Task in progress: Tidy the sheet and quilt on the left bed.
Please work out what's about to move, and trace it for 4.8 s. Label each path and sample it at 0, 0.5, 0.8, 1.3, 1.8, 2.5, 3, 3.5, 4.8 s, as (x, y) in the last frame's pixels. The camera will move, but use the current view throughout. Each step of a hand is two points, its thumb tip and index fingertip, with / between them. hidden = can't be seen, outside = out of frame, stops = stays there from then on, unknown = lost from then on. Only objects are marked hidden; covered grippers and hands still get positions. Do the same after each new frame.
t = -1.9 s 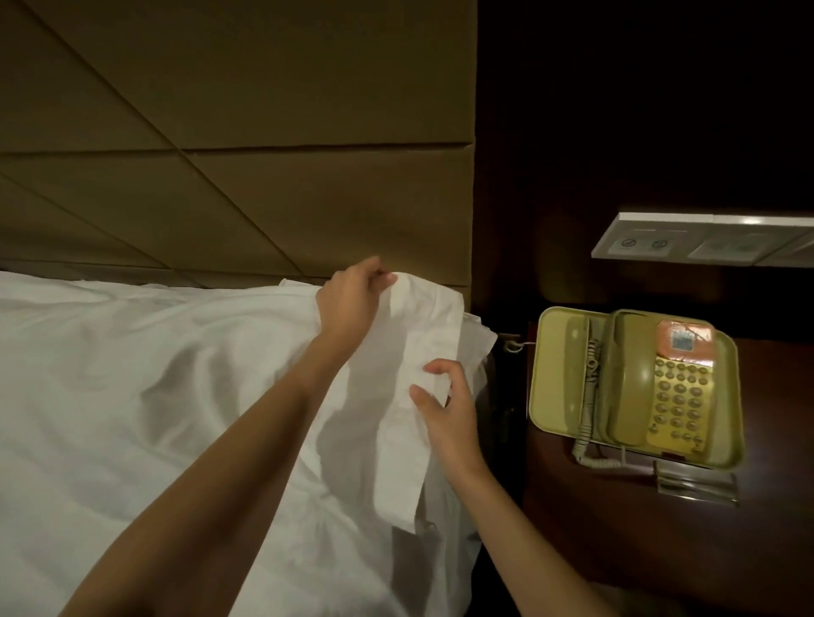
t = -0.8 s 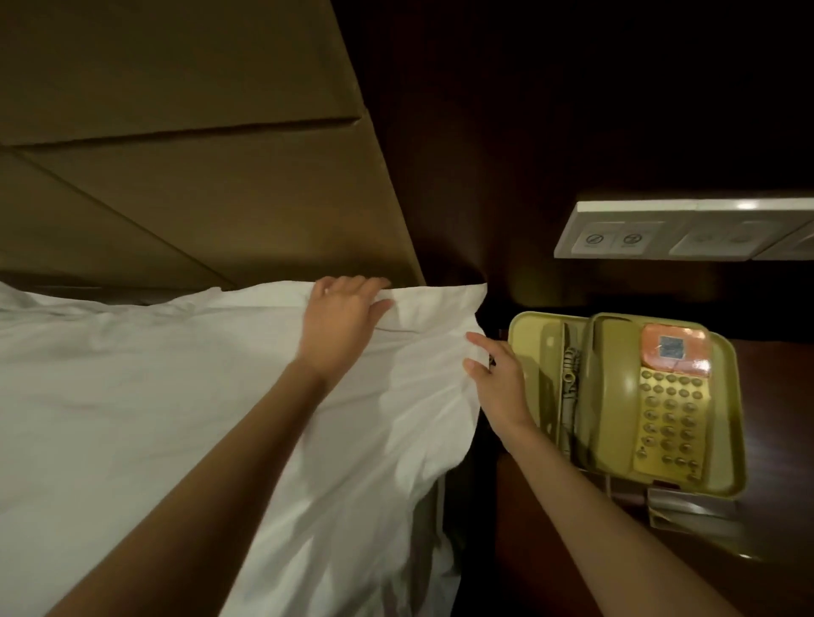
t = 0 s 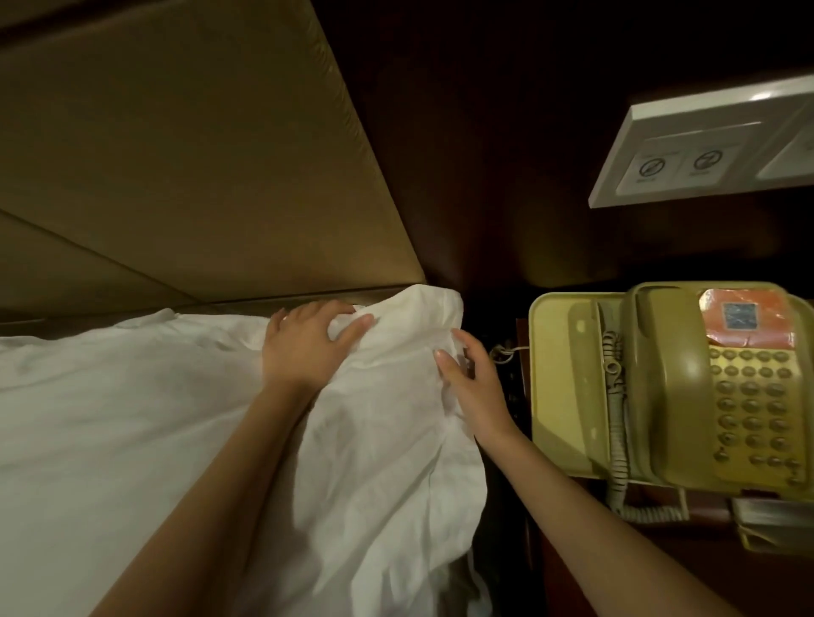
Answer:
white quilt: (242, 458) (255, 446) (270, 432) (283, 430) (287, 434) (287, 421) (274, 435) (260, 451) hidden
left hand: (366, 314)/(354, 314) (406, 311)/(391, 309) (449, 305)/(445, 323) (450, 311)/(448, 330) (449, 305)/(451, 316) (467, 264)/(476, 266) (474, 249)/(470, 253) (381, 265)/(366, 280) unknown
right hand: (436, 350)/(448, 327) (460, 331)/(481, 311) (479, 356)/(500, 327) (473, 333)/(493, 318) (484, 317)/(485, 313) (503, 266)/(504, 275) (505, 292)/(497, 285) (526, 266)/(519, 263) unknown

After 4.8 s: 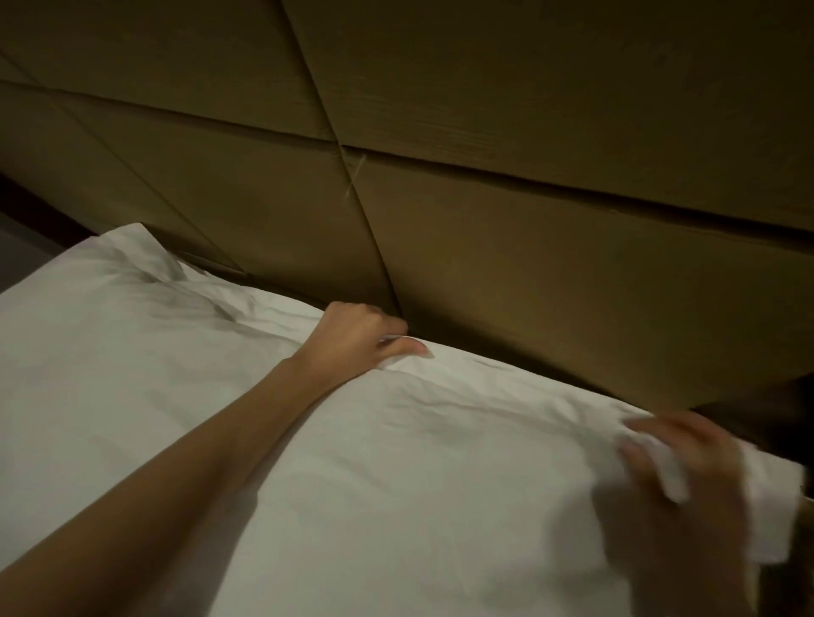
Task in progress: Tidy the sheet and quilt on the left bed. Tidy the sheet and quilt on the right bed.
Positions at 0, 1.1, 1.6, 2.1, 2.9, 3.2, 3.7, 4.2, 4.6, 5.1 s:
white quilt: hidden (287, 450) (244, 434) (240, 413) (255, 457) (272, 468) (217, 500) (228, 574) (223, 609) outside

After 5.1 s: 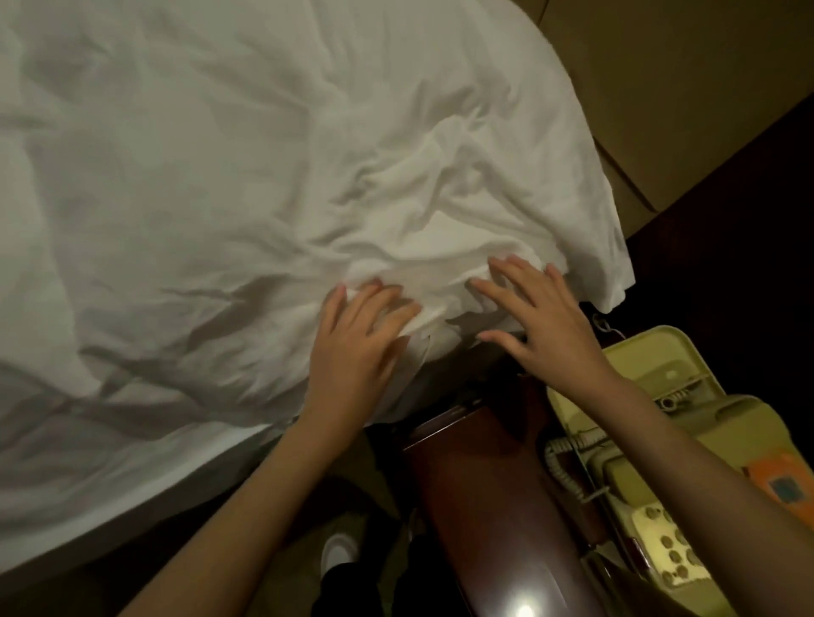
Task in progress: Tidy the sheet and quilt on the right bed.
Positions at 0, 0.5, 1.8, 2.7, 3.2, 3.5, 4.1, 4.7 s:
white quilt: (242, 216) (227, 234) (190, 212) (166, 77) (166, 77) (166, 77) (343, 132) (365, 175)
left hand: (404, 332)/(411, 309) (397, 336)/(384, 316) (415, 328)/(415, 298) outside outside outside outside (464, 37)/(455, 53)
right hand: (477, 329)/(473, 276) (479, 296)/(466, 271) (494, 299)/(495, 275) outside outside outside outside/(515, 5) (455, 38)/(500, 67)

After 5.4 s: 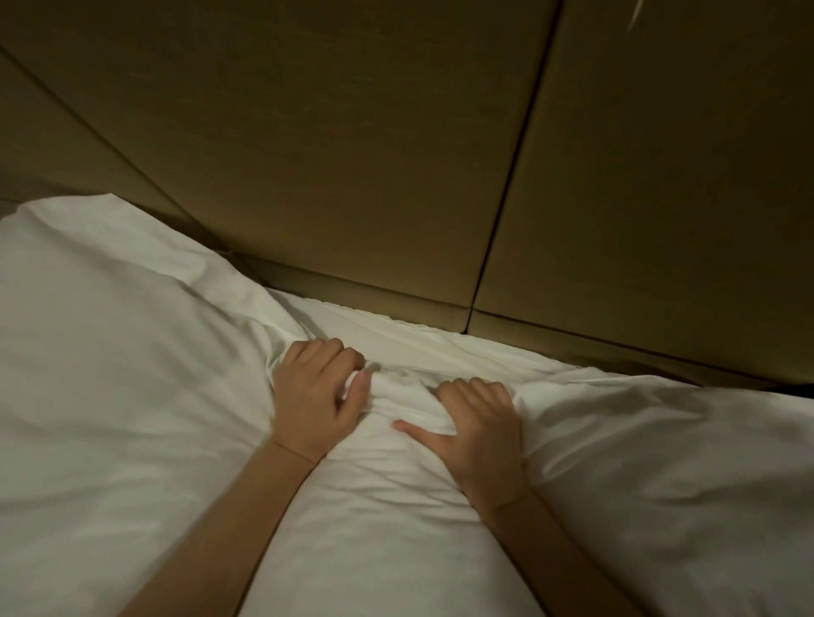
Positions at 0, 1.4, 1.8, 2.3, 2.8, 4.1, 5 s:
white quilt: (369, 490) (367, 504) (341, 511) outside hidden hidden hidden
left hand: (358, 349)/(351, 368) (360, 372)/(357, 393) (348, 376)/(322, 409) outside unknown
right hand: (396, 403)/(437, 399) (404, 421)/(440, 428) (410, 449)/(451, 447) unknown

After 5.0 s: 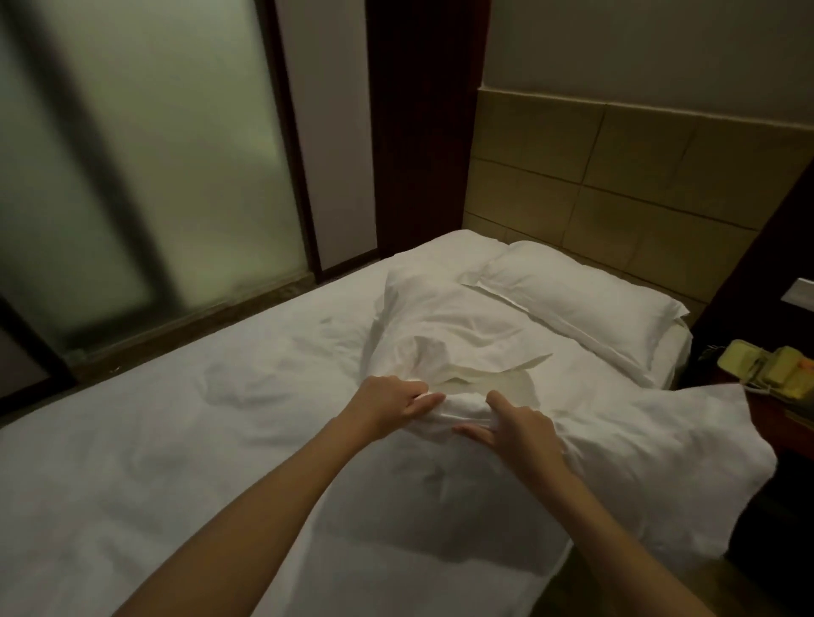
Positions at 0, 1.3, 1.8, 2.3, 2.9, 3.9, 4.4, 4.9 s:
white quilt: (369, 471) outside outside outside outside outside outside outside
left hand: (439, 394)/(411, 404) (115, 525)/(108, 533) outside outside outside outside outside outside
right hand: (453, 423)/(489, 409) (101, 584)/(185, 541) outside outside outside outside outside outside

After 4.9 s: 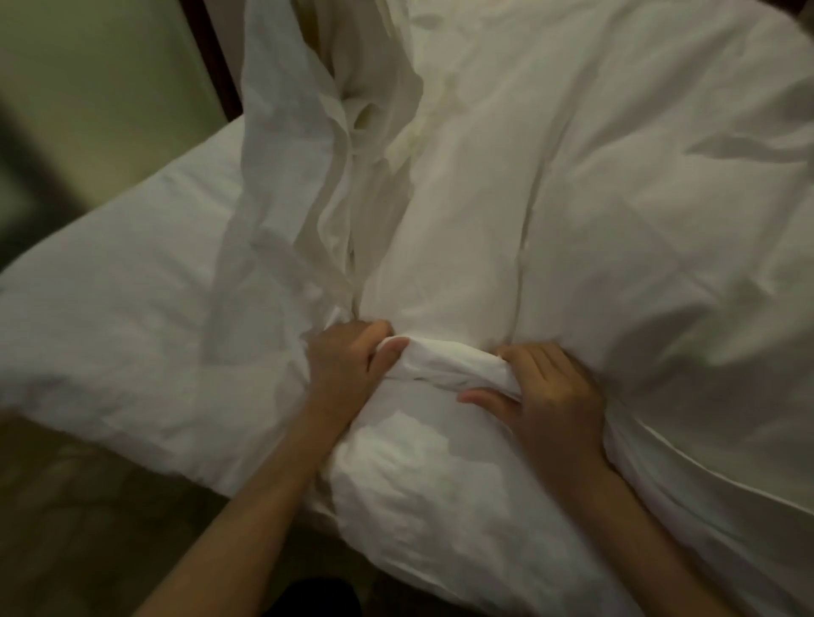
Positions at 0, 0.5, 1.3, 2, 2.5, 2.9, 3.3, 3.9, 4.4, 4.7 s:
white quilt: (452, 267) (436, 312) (395, 364) (377, 379) (395, 419) (506, 376) (559, 393) (621, 472) (608, 404) (637, 419)
left hand: (397, 322)/(378, 345) (394, 333)/(369, 360) (350, 519)/(342, 487) (368, 574)/(369, 537) outside outside outside/(784, 614) outside outside outside
right hand: (461, 380)/(501, 359) (450, 367)/(504, 357) (429, 543)/(473, 510) outside/(456, 564) outside outside outside outside outside outside

